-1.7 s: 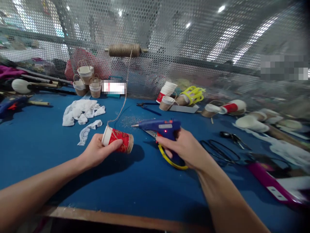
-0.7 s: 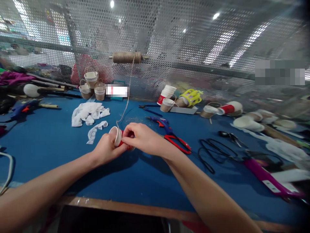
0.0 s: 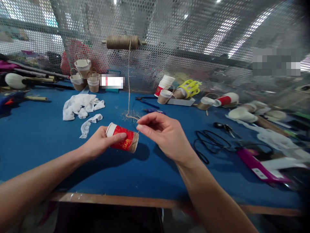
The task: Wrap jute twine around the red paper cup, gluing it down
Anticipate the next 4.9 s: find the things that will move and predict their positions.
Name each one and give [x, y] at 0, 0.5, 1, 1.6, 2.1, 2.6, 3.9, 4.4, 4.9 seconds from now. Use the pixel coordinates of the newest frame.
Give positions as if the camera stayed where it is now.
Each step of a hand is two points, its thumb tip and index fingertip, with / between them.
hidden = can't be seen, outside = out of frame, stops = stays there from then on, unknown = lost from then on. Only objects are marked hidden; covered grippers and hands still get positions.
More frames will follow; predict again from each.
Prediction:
red paper cup: [123, 138] [124, 140] [124, 140] [117, 131] [118, 131] [117, 131] [122, 134] [125, 141] [125, 142]
jute twine strand: [129, 109] [127, 109] [124, 108] [123, 105] [123, 105] [123, 106] [123, 104] [128, 107] [127, 107]
left hand: [127, 134]/[126, 138] [130, 140]/[126, 146] [128, 143]/[125, 148] [120, 124]/[122, 127] [122, 125]/[123, 129] [122, 125]/[123, 129] [126, 135]/[126, 139] [132, 144]/[126, 149] [132, 142]/[126, 147]
right hand: [137, 126]/[139, 123] [136, 127]/[136, 125] [135, 129]/[139, 129] [128, 135]/[132, 131] [130, 135]/[132, 133] [129, 135]/[132, 133] [139, 121]/[137, 124] [134, 128]/[136, 129] [136, 125]/[140, 128]

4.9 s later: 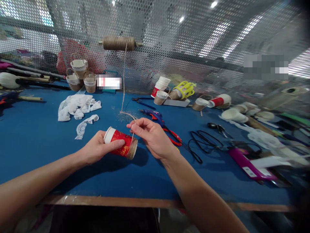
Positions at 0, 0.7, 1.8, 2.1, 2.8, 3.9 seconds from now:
red paper cup: [121, 143] [121, 144] [121, 142] [114, 133] [114, 132] [114, 130]
jute twine strand: [123, 107] [122, 105] [123, 106] [121, 105] [121, 104] [124, 93]
left hand: [127, 142]/[122, 147] [126, 139]/[122, 146] [125, 144]/[119, 151] [117, 124]/[119, 127] [118, 124]/[120, 128] [116, 127]/[113, 135]
right hand: [131, 126]/[135, 128] [134, 126]/[137, 128] [128, 129]/[131, 132] [132, 123]/[130, 129] [126, 134]/[128, 135] [155, 115]/[157, 113]

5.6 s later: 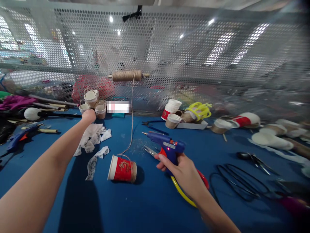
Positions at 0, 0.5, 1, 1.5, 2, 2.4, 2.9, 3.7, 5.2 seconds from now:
blue hot glue gun: [168, 144] [165, 145] [166, 146] [169, 145] [160, 156] [158, 159] [180, 148] [169, 153] [164, 163]
translucent glue stick: hidden [86, 119] [80, 123] [143, 230] [145, 161] [133, 146] [157, 177] [144, 228] [229, 174]
right hand: [159, 153]/[159, 159] [158, 154]/[157, 159] [161, 154]/[160, 149] [166, 153]/[164, 146] [156, 161]/[153, 157] [157, 165]/[153, 161] [168, 149]/[163, 150] [160, 157]/[159, 153] [154, 168]/[148, 160]

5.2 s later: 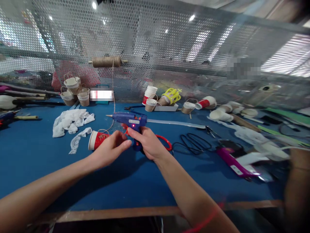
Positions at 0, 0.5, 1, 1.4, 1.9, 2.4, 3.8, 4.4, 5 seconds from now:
red paper cup: [100, 140] [100, 140] [100, 140] [100, 140] [100, 140] [100, 140] [106, 139] [112, 145] [101, 140]
blue hot glue gun: [131, 121] [127, 124] [124, 123] [126, 125] [124, 123] [125, 123] [140, 129] [135, 133] [139, 138]
translucent glue stick: [174, 123] [169, 122] [162, 120] [162, 121] [163, 120] [161, 120] [182, 139] [178, 149] [181, 135]
left hand: [133, 142]/[130, 141] [135, 142]/[134, 135] [134, 139]/[132, 133] [135, 141]/[131, 138] [134, 138]/[133, 132] [134, 139]/[131, 136] [103, 135]/[103, 124] [115, 151]/[116, 136] [100, 133]/[98, 135]
right hand: [126, 129]/[123, 127] [127, 130]/[124, 140] [145, 116]/[147, 120] [144, 115]/[148, 124] [143, 117]/[144, 118] [143, 116]/[143, 123] [129, 133]/[130, 135] [123, 142]/[124, 142] [128, 147]/[131, 148]

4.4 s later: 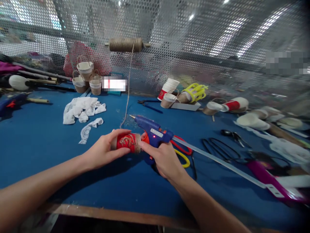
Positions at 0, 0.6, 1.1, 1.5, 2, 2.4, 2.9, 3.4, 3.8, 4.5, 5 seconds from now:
red paper cup: [126, 142] [114, 134] stops
blue hot glue gun: [155, 131] [160, 139] [153, 144] [155, 142] [157, 142] [157, 145] [161, 141] [159, 144] [158, 146] [158, 146] [160, 143]
translucent glue stick: [218, 162] [231, 145] [222, 153] [223, 153] [225, 153] [226, 155] [229, 149] [228, 154] [227, 157] [228, 159] [230, 156]
jute twine strand: [128, 100] [122, 96] stops
left hand: [129, 149]/[130, 131] [114, 127]/[111, 128] [113, 129]/[112, 129] [114, 130]/[113, 130] [114, 131]/[114, 130] [114, 132]/[114, 131] [113, 137]/[114, 136] [114, 136]/[115, 135] [113, 131]/[112, 130] [113, 129]/[112, 129] [113, 133]/[113, 131]
right hand: [139, 140]/[140, 140] [147, 148]/[148, 149] [148, 155]/[144, 151] [146, 151]/[146, 148] [148, 148]/[147, 148] [150, 154]/[147, 149] [150, 147]/[151, 149] unknown

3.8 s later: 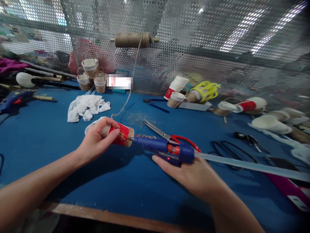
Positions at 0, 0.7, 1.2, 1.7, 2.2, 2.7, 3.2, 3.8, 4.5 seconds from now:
red paper cup: [120, 134] [120, 134] [121, 133] [122, 135] [122, 135] [121, 135] [117, 131] [117, 131] [125, 143]
blue hot glue gun: [166, 149] [166, 149] [169, 146] [168, 142] [169, 143] [171, 142] [175, 132] [159, 113] [159, 120]
translucent glue stick: [251, 166] [251, 169] [256, 166] [259, 162] [263, 161] [270, 157] [251, 133] [183, 115] [180, 120]
jute twine strand: [129, 95] [129, 94] [130, 94] [131, 94] [132, 94] [131, 93] [132, 93] [130, 94] [131, 102]
left hand: [118, 131]/[117, 130] [118, 129]/[117, 128] [118, 133]/[118, 131] [118, 137]/[118, 136] [118, 139]/[119, 137] [117, 139]/[120, 139] [115, 132]/[114, 130] [116, 128]/[115, 127] [126, 143]/[126, 124]
right hand: [155, 155]/[155, 151] [154, 155]/[154, 145] [156, 151]/[155, 146] [157, 149]/[154, 146] [157, 150]/[157, 149] [159, 152]/[159, 154] [161, 145]/[160, 144] [158, 112]/[158, 119] [125, 132]/[127, 140]

